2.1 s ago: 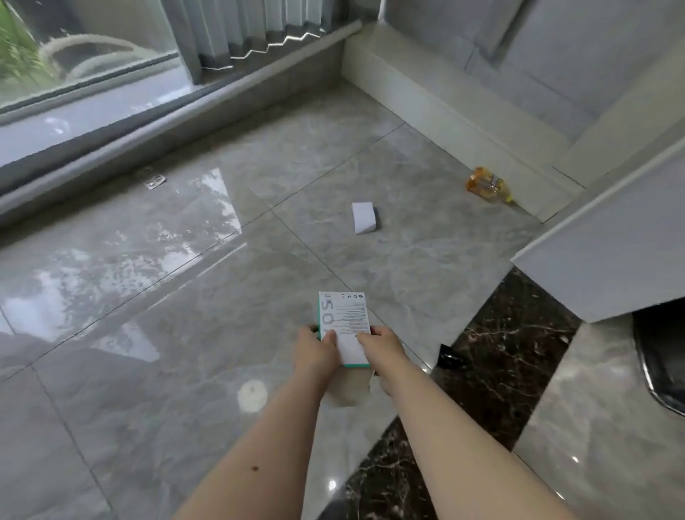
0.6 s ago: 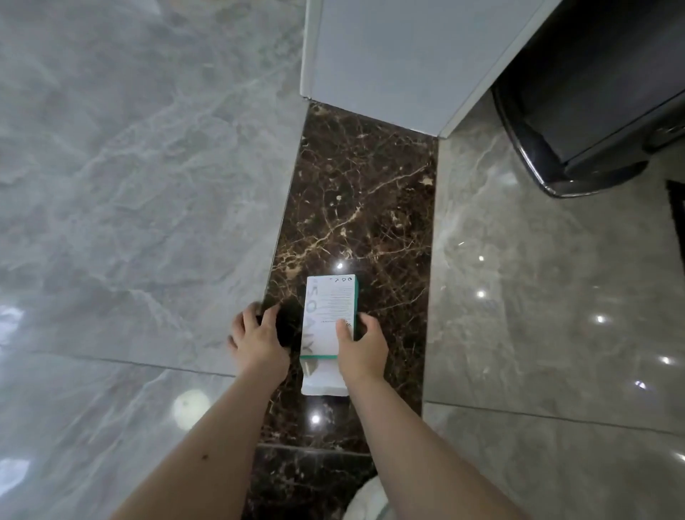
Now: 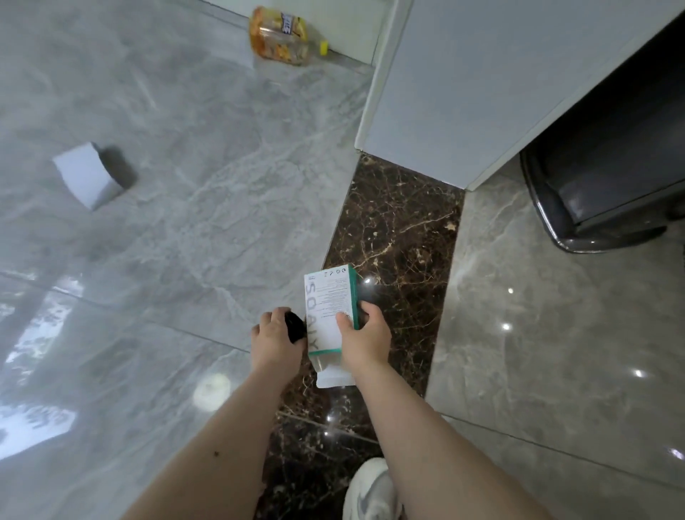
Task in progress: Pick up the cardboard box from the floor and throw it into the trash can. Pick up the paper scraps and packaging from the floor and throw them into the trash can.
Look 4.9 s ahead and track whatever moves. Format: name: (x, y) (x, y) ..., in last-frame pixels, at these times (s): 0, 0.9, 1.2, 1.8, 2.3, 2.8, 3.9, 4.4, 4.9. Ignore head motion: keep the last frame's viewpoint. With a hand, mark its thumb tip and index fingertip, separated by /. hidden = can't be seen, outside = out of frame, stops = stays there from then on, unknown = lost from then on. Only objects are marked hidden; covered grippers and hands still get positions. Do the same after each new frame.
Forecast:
white and teal cardboard box: (330, 314) (82, 361) outside outside hidden hidden outside outside hidden
left hand: (300, 336)/(286, 309) outside unknown
right hand: (342, 314)/(357, 301) outside unknown

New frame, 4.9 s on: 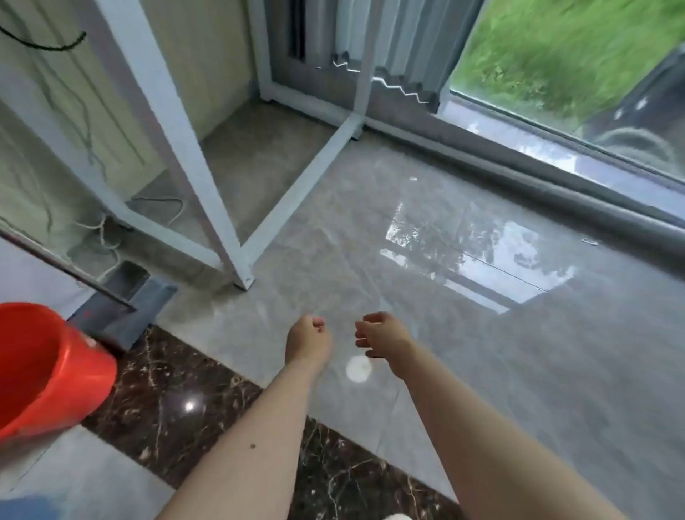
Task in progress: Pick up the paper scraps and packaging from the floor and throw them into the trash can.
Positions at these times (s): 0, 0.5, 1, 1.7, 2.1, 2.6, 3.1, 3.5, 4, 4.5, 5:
folded white paper: outside outside outside outside outside outside outside outside outside outside (665, 224)
left hand: (319, 325)/(321, 322) (571, 325)/(563, 322) outside outside outside outside outside outside outside outside (639, 221)/(626, 221)
right hand: (356, 324)/(361, 321) (621, 348)/(608, 346) outside outside outside outside outside outside outside outside (677, 228)/(673, 224)

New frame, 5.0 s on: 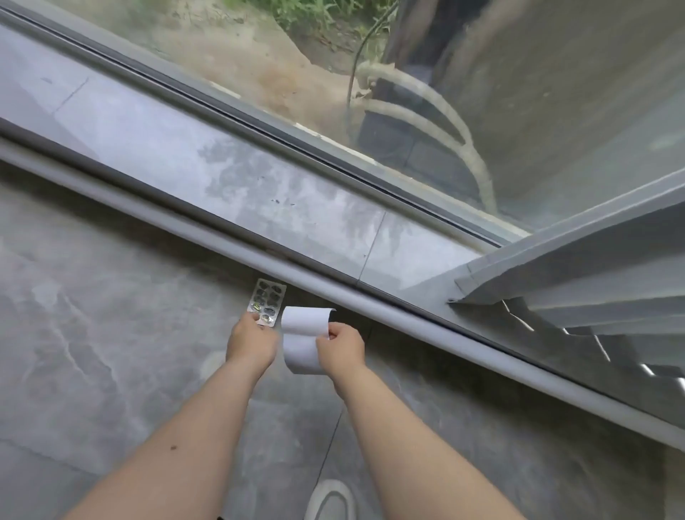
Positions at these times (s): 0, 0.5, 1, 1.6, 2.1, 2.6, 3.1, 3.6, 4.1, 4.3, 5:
folded white paper: (306, 339) (282, 316) (280, 312) (217, 291) hidden hidden hidden hidden hidden hidden hidden
silver pill blister pack: (267, 301) (261, 292) (262, 291) (189, 273) outside hidden hidden hidden hidden hidden hidden
left hand: (260, 326)/(256, 314) (257, 301)/(245, 296) (258, 294)/(252, 300) (170, 277)/(181, 291) outside unknown
right hand: (332, 348)/(318, 342) (292, 305)/(292, 308) (283, 301)/(290, 305) (220, 284)/(221, 280) unknown

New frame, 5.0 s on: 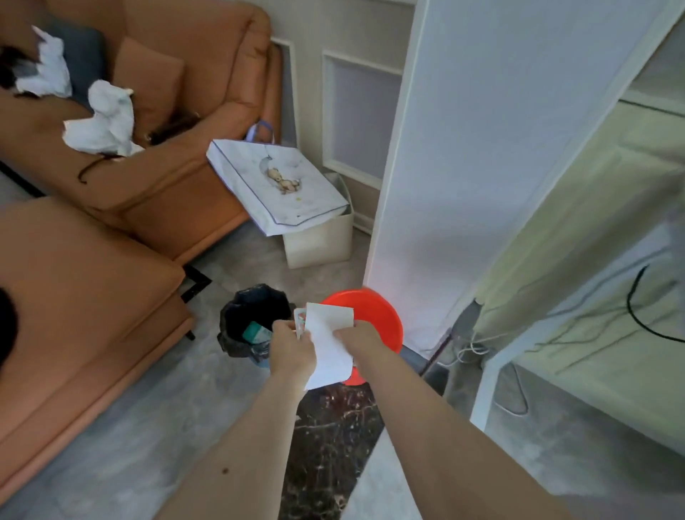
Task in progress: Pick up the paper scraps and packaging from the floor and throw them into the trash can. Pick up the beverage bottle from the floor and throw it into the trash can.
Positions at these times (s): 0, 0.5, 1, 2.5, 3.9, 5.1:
folded white paper: (327, 344) (271, 307) (257, 300) hidden hidden hidden
silver pill blister pack: (300, 321) (252, 290) hidden hidden hidden hidden
left hand: (300, 329)/(297, 329) (250, 294)/(252, 301) (241, 297)/(242, 302) outside unknown
right hand: (337, 330)/(340, 329) (276, 303)/(274, 299) (261, 309)/(269, 311) outside unknown

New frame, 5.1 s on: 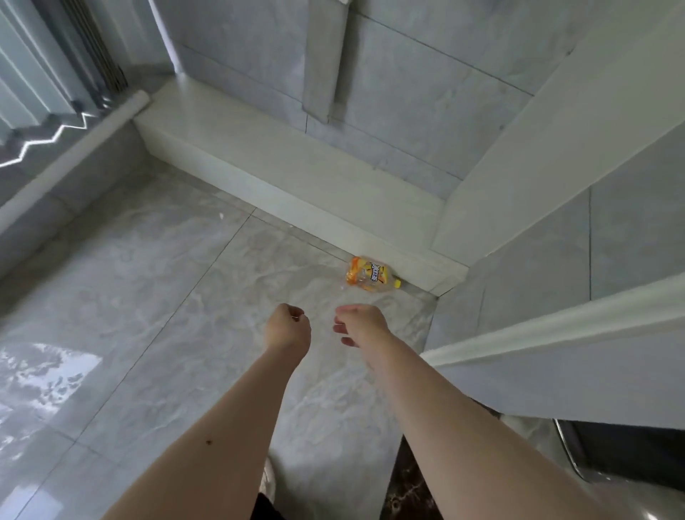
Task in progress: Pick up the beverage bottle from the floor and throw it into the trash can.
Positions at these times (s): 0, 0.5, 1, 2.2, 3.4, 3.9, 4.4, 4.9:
plastic beverage bottle with yellow cap: (371, 274) (371, 274) (371, 274) (354, 253) outside hidden hidden hidden
left hand: (296, 316)/(299, 313) (332, 252)/(333, 253) (364, 246)/(359, 244) (338, 234)/(322, 241) outside unknown
right hand: (343, 312)/(336, 312) (364, 251)/(358, 254) (381, 256)/(380, 257) (366, 236)/(393, 240) outside unknown

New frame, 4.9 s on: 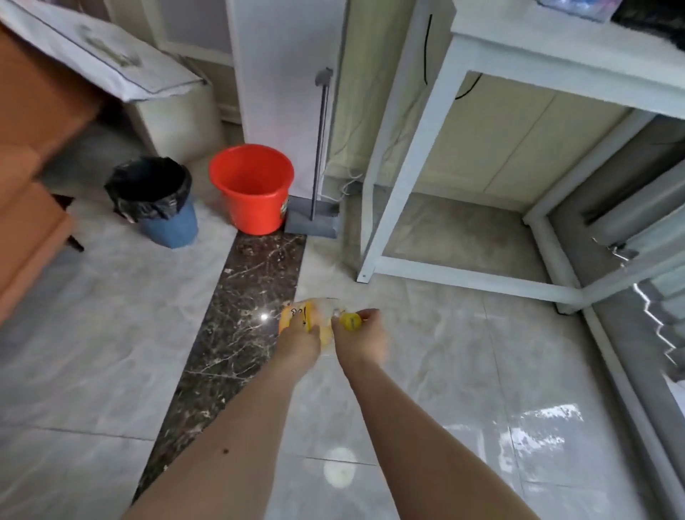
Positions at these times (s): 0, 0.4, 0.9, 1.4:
plastic beverage bottle with yellow cap: (315, 323) (210, 228) (145, 150) (133, 141)
left hand: (315, 322)/(299, 308) (209, 230)/(204, 222) (145, 156)/(142, 150) (119, 136)/(121, 137)
right hand: (336, 314)/(356, 316) (229, 220)/(243, 218) (160, 143)/(172, 142) (144, 138)/(158, 136)

